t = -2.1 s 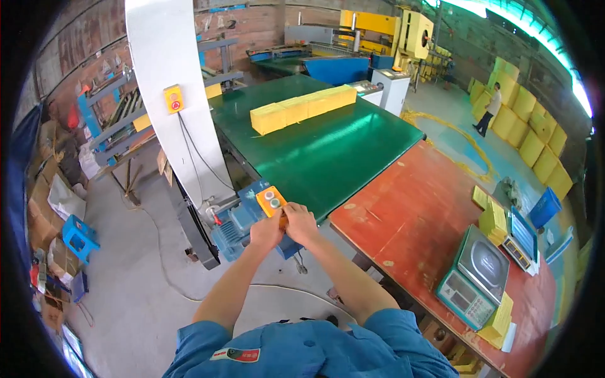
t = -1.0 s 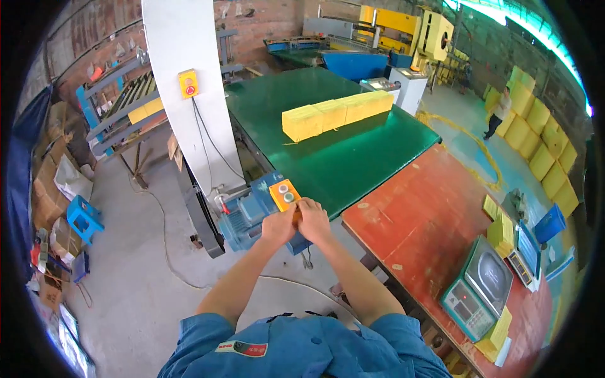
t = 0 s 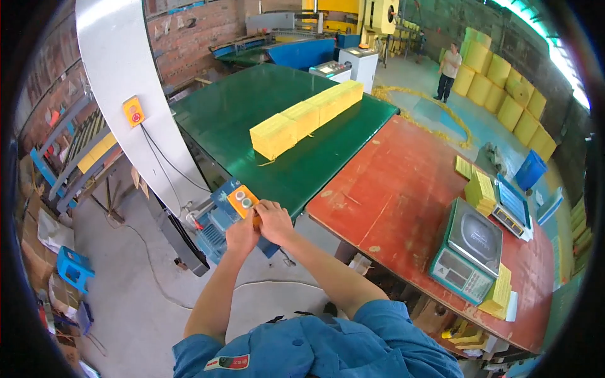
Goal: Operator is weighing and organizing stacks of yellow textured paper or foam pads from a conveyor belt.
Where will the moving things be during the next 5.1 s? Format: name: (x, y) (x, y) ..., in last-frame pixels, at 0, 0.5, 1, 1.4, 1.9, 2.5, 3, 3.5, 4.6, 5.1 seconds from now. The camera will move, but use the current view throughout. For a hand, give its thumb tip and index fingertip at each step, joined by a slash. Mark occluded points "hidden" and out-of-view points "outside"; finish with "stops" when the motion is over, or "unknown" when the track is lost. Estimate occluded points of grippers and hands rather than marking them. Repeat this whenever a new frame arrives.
stack of yellow embossed paper: (273, 137) (273, 137) (273, 137) (273, 137) (273, 137) (273, 137) (393, 181) (436, 232) (430, 237) (455, 244)
left hand: (256, 225)/(253, 211) (257, 226)/(253, 210) (256, 226)/(251, 207) (257, 227)/(253, 211) (255, 228)/(249, 212) (319, 151)/(307, 147) (349, 187)/(341, 185) (395, 235)/(391, 229) (396, 235)/(392, 231) (402, 234)/(417, 215)
right hand: (263, 220)/(258, 209) (263, 221)/(259, 208) (260, 220)/(257, 208) (263, 222)/(258, 209) (267, 221)/(262, 204) (495, 253)/(493, 243) (385, 251)/(386, 242) (400, 263)/(402, 263) (404, 258)/(400, 259) (382, 283)/(387, 278)

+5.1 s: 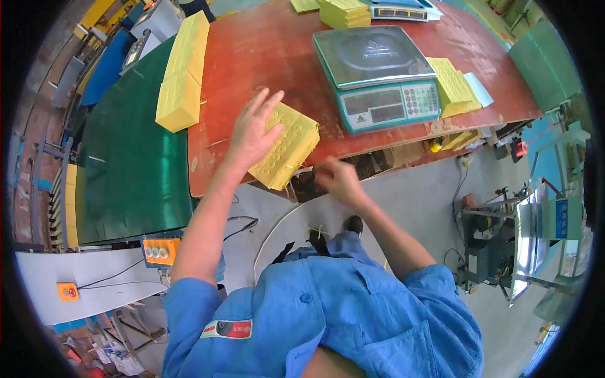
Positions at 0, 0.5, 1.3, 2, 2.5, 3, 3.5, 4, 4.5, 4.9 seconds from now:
right hand: (317, 182)/(317, 172) (320, 136)/(320, 134) (321, 132)/(322, 129) (311, 192)/(309, 186) (297, 186)/(297, 181) (298, 167)/(304, 165) (307, 193)/(308, 189) (294, 209)/(297, 206) (285, 187)/(285, 193) (300, 226)/(306, 223)

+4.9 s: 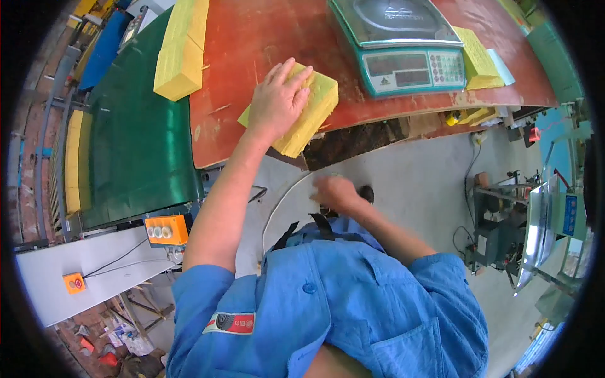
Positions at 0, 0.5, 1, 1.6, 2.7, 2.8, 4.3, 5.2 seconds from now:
right hand: (314, 196)/(320, 194) (308, 161)/(305, 165) (328, 138)/(329, 129) (316, 150)/(318, 149) (313, 126)/(314, 126) (314, 125)/(315, 125) (301, 192)/(304, 187) (329, 107)/(326, 111)

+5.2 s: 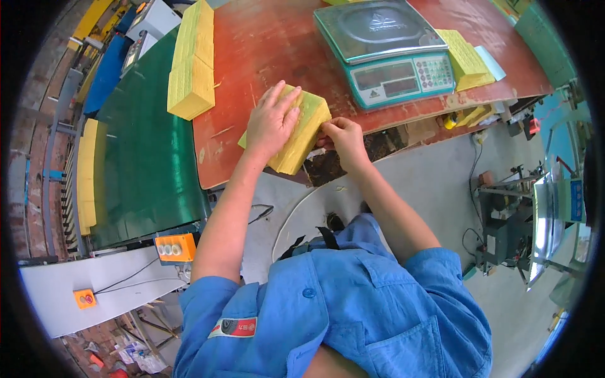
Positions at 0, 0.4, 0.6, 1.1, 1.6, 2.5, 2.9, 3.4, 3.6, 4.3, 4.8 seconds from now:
right hand: (324, 124)/(321, 128) (323, 183)/(321, 182) (329, 167)/(327, 162) (323, 127)/(327, 126) (331, 130)/(332, 129) (292, 174)/(293, 177) (293, 169)/(294, 173) (319, 234)/(319, 232) (309, 171)/(311, 170) (322, 166)/(322, 168) (331, 142)/(331, 134)

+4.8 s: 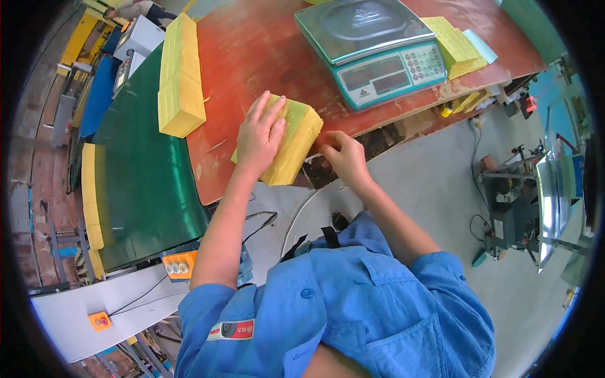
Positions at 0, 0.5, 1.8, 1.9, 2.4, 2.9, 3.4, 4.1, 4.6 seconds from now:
stack of yellow embossed paper: (281, 140) (283, 155) (354, 8) (352, 7) (352, 16) (357, 10) stops
stack of yellow embossed paper: (181, 107) (181, 107) (181, 107) (181, 107) (181, 107) (181, 107) (185, 113) (286, 126) (300, 126)
left hand: (282, 121)/(282, 99) (288, 143)/(289, 116) (327, 26)/(342, 22) (331, 48)/(344, 46) outside (248, 71)/(235, 59) (167, 121)/(168, 126) (256, 116)/(263, 106) (274, 178)/(277, 175)
right hand: (324, 148)/(324, 140) (309, 187)/(305, 177) outside (361, 6)/outside (357, 7)/outside (280, 34)/(262, 24) (173, 97)/(167, 93) (258, 97)/(249, 84) (295, 117)/(288, 95)

